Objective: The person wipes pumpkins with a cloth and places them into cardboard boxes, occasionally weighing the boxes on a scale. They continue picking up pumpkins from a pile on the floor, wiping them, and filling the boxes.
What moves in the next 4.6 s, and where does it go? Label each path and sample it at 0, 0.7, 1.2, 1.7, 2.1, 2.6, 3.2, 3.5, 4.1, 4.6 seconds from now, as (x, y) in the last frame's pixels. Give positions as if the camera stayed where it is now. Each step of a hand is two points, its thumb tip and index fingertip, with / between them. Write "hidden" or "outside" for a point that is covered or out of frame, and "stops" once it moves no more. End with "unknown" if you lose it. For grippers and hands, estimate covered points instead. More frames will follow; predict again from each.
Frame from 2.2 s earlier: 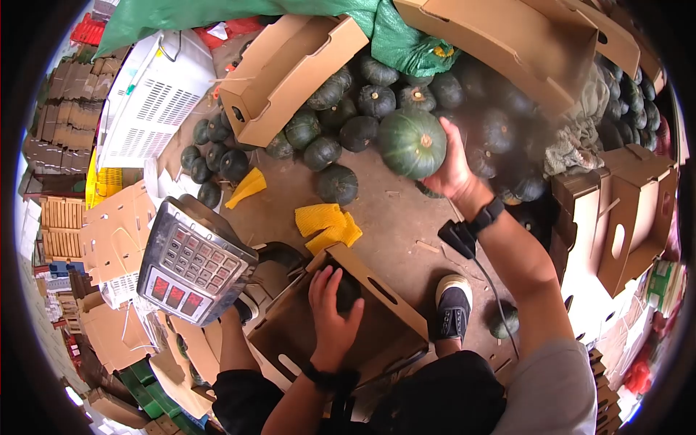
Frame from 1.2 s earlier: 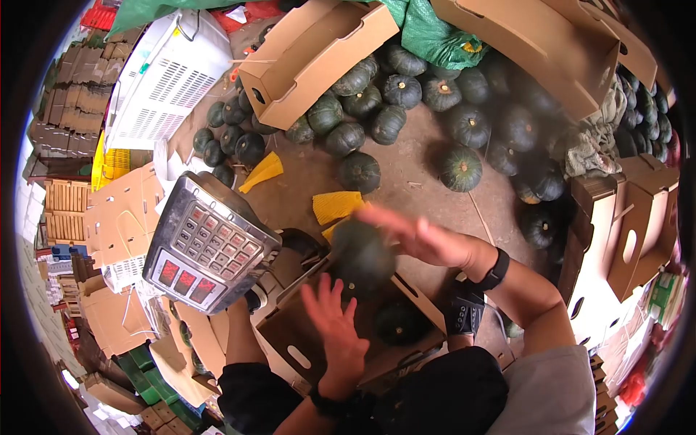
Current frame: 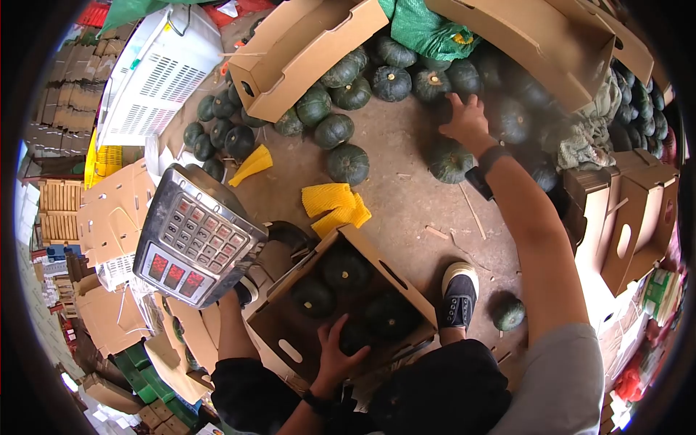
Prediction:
dark green pumpkin: (455, 113) (371, 309) (287, 321) stops
dark green pumpkin: (348, 164) (348, 164) (339, 163) (375, 296) (328, 367) (416, 287) (451, 229) (451, 229) (418, 236) (400, 239)
striped green pumpkin: (450, 161) (450, 161) (450, 161) (450, 161) (450, 161) (457, 195) (495, 245) (381, 335) (406, 240) (470, 239)
dark green pumpkin: hidden hidden hidden hidden (535, 172) (535, 172) (535, 172) (535, 172) (490, 197) (489, 207)
left hand: (366, 350)/(344, 317) (346, 340)/(331, 293) (310, 329)/(276, 307) (322, 351)/(324, 310) (315, 370)/(316, 339) (416, 288)/(395, 249) (435, 272)/(422, 232) (373, 352)/(369, 299) (414, 229)/(404, 212) (408, 201)/(379, 192)
right hand: (440, 126)/(449, 95) (431, 307)/(376, 273) (347, 186)/(329, 157) (420, 323)/(381, 263) (456, 238)/(460, 202) (450, 217)/(446, 186) (546, 264)/(507, 220) (508, 227)/(528, 198) (483, 212)/(500, 183) (488, 153)/(505, 118)

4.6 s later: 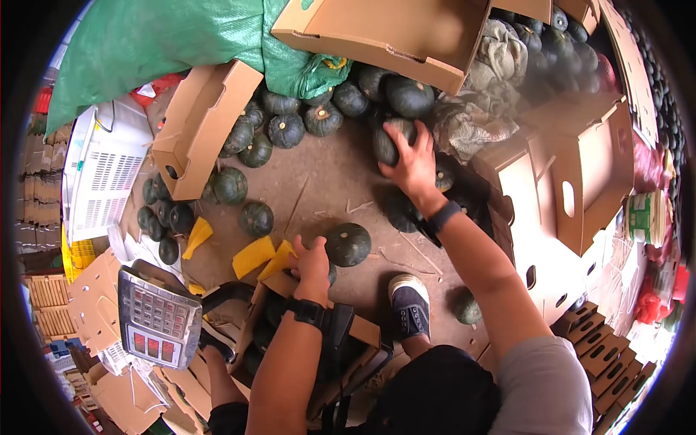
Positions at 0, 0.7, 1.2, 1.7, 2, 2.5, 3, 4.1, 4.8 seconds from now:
dark green pumpkin: (325, 273) (324, 243) stops
large dark green pumpkin: (395, 141) (420, 205) (304, 298) (296, 391) stops
beige patterned cloth: (474, 120) (474, 120) (474, 120) (492, 99) (582, 305) hidden outside hidden outside
left hand: (322, 237)/(300, 235) (308, 241)/(304, 226) (292, 307)/(273, 276) (286, 386)/(277, 376) outside/(228, 421) unknown
right hand: (386, 168)/(387, 129) (455, 186)/(408, 187) (425, 236)/(418, 197) (541, 63)/(526, 50) unknown

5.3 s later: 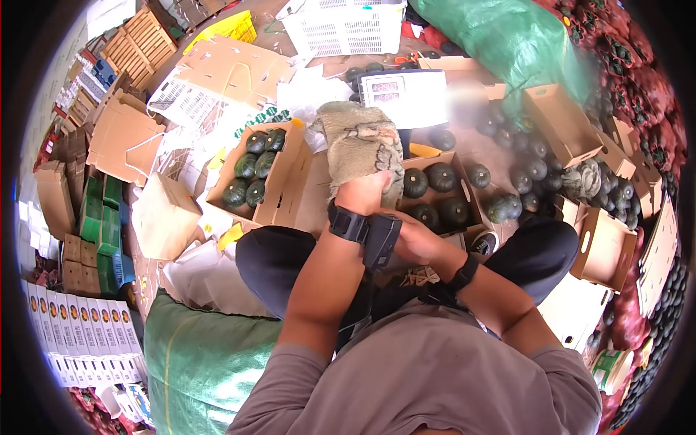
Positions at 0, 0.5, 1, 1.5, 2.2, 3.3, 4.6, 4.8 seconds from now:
large dark green pumpkin: (386, 225) (386, 225) (382, 226) (401, 161) (395, 174) (397, 153) (397, 168) (405, 152)
beige patterned cloth: (361, 147) (348, 150) (284, 173) (354, 172) (360, 177) (365, 176) (368, 168) (377, 174)
left hand: (357, 131)/(381, 113) (340, 141)/(360, 122) (276, 187)/(287, 174) (378, 157)/(374, 138) (403, 165)/(403, 150) (399, 156)/(385, 137) (394, 179)/(383, 148) (405, 153)/(386, 135)
right hand: (383, 211)/(357, 215) (367, 223)/(345, 234) (379, 239)/(376, 213) (413, 160)/(405, 134) (394, 179)/(398, 143) (400, 157)/(408, 137) (395, 167)/(403, 142) (407, 160)/(422, 136)

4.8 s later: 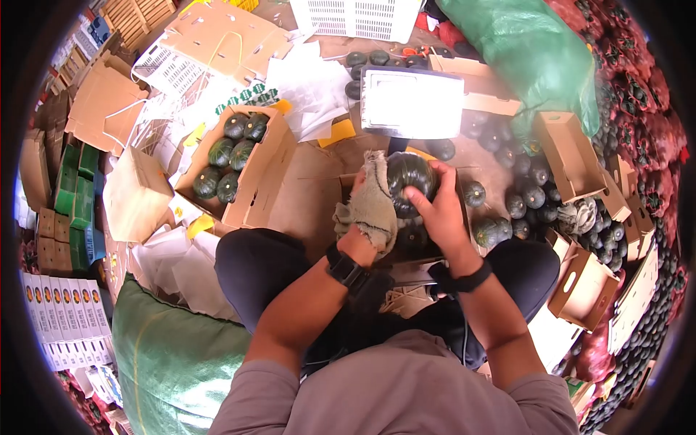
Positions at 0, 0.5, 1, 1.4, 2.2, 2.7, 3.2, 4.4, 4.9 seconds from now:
dark green pumpkin: (367, 200) (367, 200) (367, 200) (367, 200) (367, 200) (367, 200) (358, 198) (455, 180) (433, 156)
large dark green pumpkin: (409, 183) (402, 196) (397, 213) (397, 204) (404, 205) (375, 234) (369, 244) stops
beige patterned cloth: (370, 203) (369, 199) (358, 199) (362, 200) (353, 193) (262, 175) (255, 164) (359, 146) (391, 202)
left hand: (408, 184)/(388, 154) (390, 181)/(393, 164) (386, 189)/(386, 175) (391, 193)/(387, 169) (368, 161)/(374, 160) (223, 145)/(242, 127) (220, 158)/(238, 138) (381, 159)/(399, 152) (404, 170)/(408, 160)
right hand: (409, 190)/(431, 161) (395, 208)/(411, 163) (392, 217)/(404, 170) (393, 211)/(410, 171) (440, 180)/(393, 180) (380, 223)/(382, 215) (352, 209)/(359, 185) (490, 178)/(468, 138) (410, 170)/(435, 139)

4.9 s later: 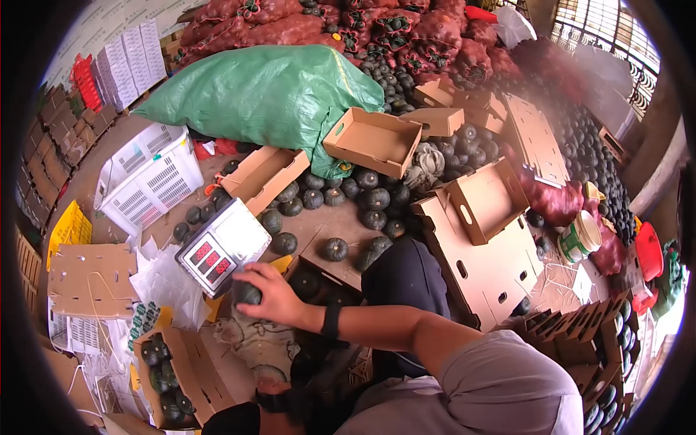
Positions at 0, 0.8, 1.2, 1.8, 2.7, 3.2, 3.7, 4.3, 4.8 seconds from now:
dark green pumpkin: (248, 290) (263, 345) (250, 341) (249, 327) (248, 339) (246, 331) (265, 339) stops
dark green pumpkin: (286, 307) (286, 307) (286, 307) (286, 307) (286, 307) (286, 307) (281, 304) (261, 339) (259, 329)
beige patterned cloth: (259, 338) (242, 345) (215, 336) (241, 349) (225, 354) (208, 378) (193, 383) (247, 327) (252, 349)
left hand: (242, 316)/(245, 301) (245, 319)/(242, 307) (246, 323)/(239, 313) (248, 329)/(241, 315) (218, 335)/(229, 319) (194, 370)/(202, 356) (204, 397)/(205, 385) (264, 325)/(263, 307) (232, 324)/(244, 307)
right hand: (242, 315)/(235, 283) (254, 346)/(238, 320) (254, 341)/(242, 308) (258, 336)/(245, 302) (252, 347)/(237, 314) (247, 343)/(240, 318) (284, 320)/(264, 294) (261, 341)/(249, 311) (253, 338)/(246, 312)

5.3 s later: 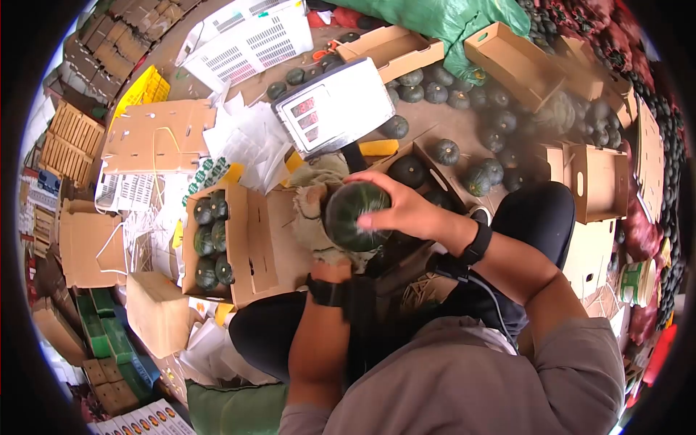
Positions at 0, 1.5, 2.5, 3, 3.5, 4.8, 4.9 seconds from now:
dark green pumpkin: (396, 230) (396, 230) (374, 175) (373, 196) (371, 214) (360, 223) (355, 210)
dark green pumpkin: (358, 216) (357, 188) hidden hidden hidden hidden hidden
beige patterned cloth: (320, 212) (300, 236) (376, 239) (336, 218) (332, 215) (324, 219) (333, 226)
left hand: (337, 196)/(349, 183) (326, 235)/(325, 221) (366, 197)/(384, 175) (362, 195)/(348, 174) (369, 202)/(350, 180) (353, 198)/(361, 191) (346, 194)/(362, 185)
right hand: (359, 220)/(350, 182) (350, 205)/(348, 177) (362, 185)/(364, 157) (358, 198)/(354, 173) (372, 236)/(360, 185) (364, 224)/(363, 184) (365, 205)/(362, 182)

